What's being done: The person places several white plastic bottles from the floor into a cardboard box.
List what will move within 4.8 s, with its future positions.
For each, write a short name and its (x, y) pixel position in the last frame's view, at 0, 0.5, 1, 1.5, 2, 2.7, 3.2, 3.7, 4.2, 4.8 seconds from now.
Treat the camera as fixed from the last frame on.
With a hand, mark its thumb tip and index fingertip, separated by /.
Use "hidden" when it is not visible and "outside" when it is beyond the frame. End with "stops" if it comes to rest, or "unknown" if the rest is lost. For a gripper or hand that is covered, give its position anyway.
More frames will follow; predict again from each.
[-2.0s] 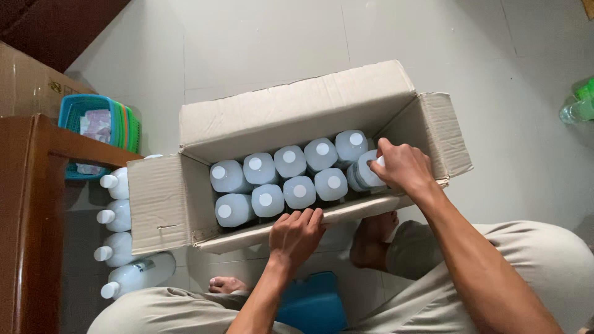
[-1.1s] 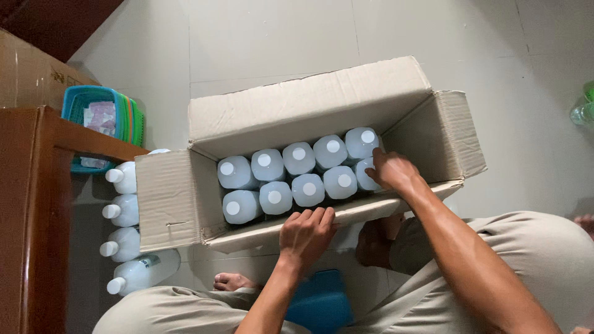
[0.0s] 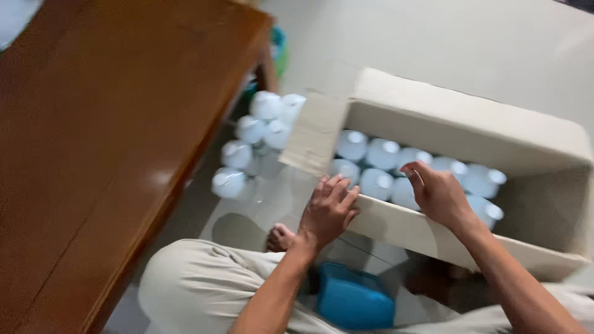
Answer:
white plastic bottle: (232, 184) (232, 184) (232, 189) (241, 188) (247, 186) (357, 185) (490, 184) (553, 193) (543, 188) (553, 184)
left hand: (360, 211)/(357, 189) (304, 232)/(291, 211) (284, 223)/(284, 230) (295, 232)/(291, 226) (300, 241)/(293, 231) (306, 217)/(305, 209) (361, 211)/(364, 204) (440, 243)/(440, 220) (468, 245)/(465, 223) (472, 241)/(468, 222)
right hand: (410, 174)/(404, 170) (247, 198)/(243, 189) (219, 189)/(208, 179) (229, 193)/(223, 184) (234, 195)/(228, 181) (375, 201)/(377, 168) (548, 182)/(564, 164) outside outside outside

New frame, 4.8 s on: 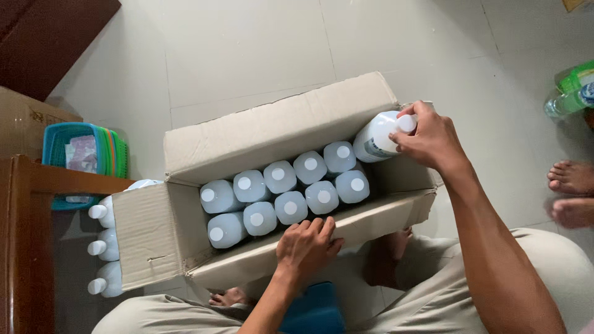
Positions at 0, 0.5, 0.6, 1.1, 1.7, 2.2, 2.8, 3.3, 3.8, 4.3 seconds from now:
white plastic bottle: (381, 136) (385, 138) (385, 138) (369, 149) (366, 145) (363, 146) (361, 150) (362, 149) (368, 148) (373, 147)
left hand: (341, 237)/(329, 222) (343, 239)/(329, 223) (341, 237)/(327, 223) (341, 239)/(327, 227) (341, 241)/(328, 223) (340, 240)/(325, 224) (337, 241)/(323, 227) (331, 247)/(327, 225) (299, 263)/(289, 240) (225, 277)/(171, 263)
right hand: (396, 137)/(400, 120) (391, 124)/(418, 118) (393, 124)/(422, 121) (364, 142)/(378, 140) (367, 148)/(373, 131) (362, 154)/(370, 133) (359, 157)/(367, 141) (358, 163)/(365, 141) (336, 160)/(336, 153) (262, 218)/(245, 223)

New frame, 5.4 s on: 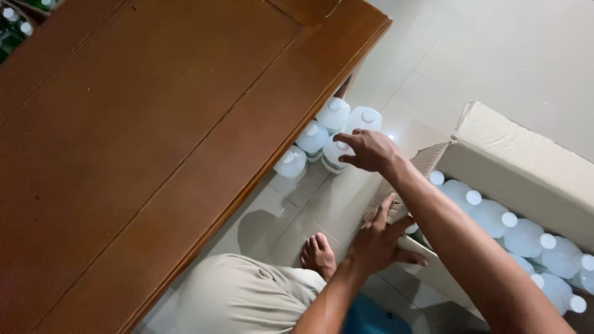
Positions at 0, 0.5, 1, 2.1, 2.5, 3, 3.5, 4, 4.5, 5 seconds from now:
white plastic bottle: (336, 156) (332, 157) (336, 163) outside outside outside outside outside outside outside
left hand: (427, 260)/(415, 219) (417, 261)/(411, 221) (421, 262)/(405, 226) (409, 248)/(397, 209) (435, 261)/(399, 203) (426, 236)/(411, 210) (428, 235)/(414, 209) (426, 236)/(417, 208) (431, 237)/(423, 208) (549, 317)/(546, 300)
right hand: (341, 157)/(335, 139) (331, 159)/(332, 143) (336, 164)/(335, 151) outside outside outside outside outside outside outside

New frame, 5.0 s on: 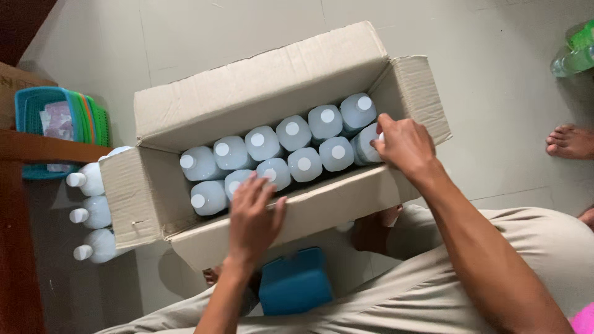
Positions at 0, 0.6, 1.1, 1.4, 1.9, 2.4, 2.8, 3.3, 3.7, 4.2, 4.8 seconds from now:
white plastic bottle: (119, 152) (119, 152) (119, 152) (119, 152) (119, 152) (119, 152) (119, 152) (123, 171) (128, 173) (77, 163) (161, 168)
left hand: (285, 197)/(277, 187) (344, 166)/(346, 153) (338, 163)/(335, 150) (305, 190)/(299, 184) (171, 223)/(140, 208) (176, 206)/(170, 200) (158, 222)/(150, 202) (163, 217)/(148, 197) (161, 214)/(146, 195) (155, 213)/(147, 194) (161, 211)/(156, 194)
right hand: (378, 142)/(383, 133) (370, 140)/(372, 142) (367, 128)/(366, 133) (361, 150)/(364, 132) (293, 161)/(294, 148) (175, 202)/(170, 187) (95, 197)/(84, 184) (102, 188)/(90, 167) (105, 175)/(101, 163) (23, 163)/(32, 151) (109, 158)/(115, 146)

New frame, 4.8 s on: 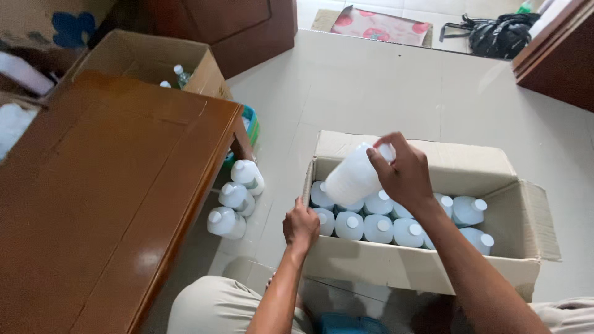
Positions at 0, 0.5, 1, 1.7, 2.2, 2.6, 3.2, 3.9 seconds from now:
white plastic bottle: (356, 176) (351, 190) (343, 191) (342, 191) (345, 182) stops
left hand: (307, 211)/(303, 198) (307, 210)/(303, 200) (309, 209)/(304, 197) (308, 207)/(302, 199) (309, 208)/(303, 197) (310, 205)/(304, 201) (262, 265)/(265, 269) (314, 214)/(310, 207)
right hand: (372, 152)/(379, 148) (358, 170)/(358, 163) (344, 159)/(343, 154) (349, 169)/(359, 154) (315, 185)/(314, 176) (271, 177)/(268, 169) (238, 175)/(231, 166) (239, 172)/(239, 167)

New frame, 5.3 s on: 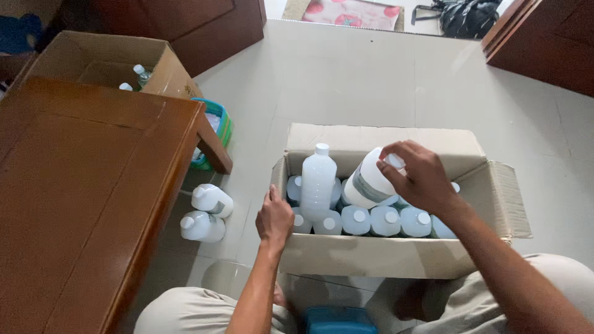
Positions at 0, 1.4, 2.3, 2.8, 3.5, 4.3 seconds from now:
white plastic bottle: (372, 179) (353, 179) (349, 189) stops
left hand: (284, 203)/(273, 187) (285, 203)/(276, 186) (285, 201)/(279, 188) (290, 209)/(270, 196) (286, 221)/(283, 229) (310, 268)/(315, 274)
right hand: (380, 163)/(382, 156) (353, 147)/(350, 139) (340, 165)/(340, 150) (323, 171)/(325, 149) (219, 206)/(215, 195) (201, 202)/(195, 193)

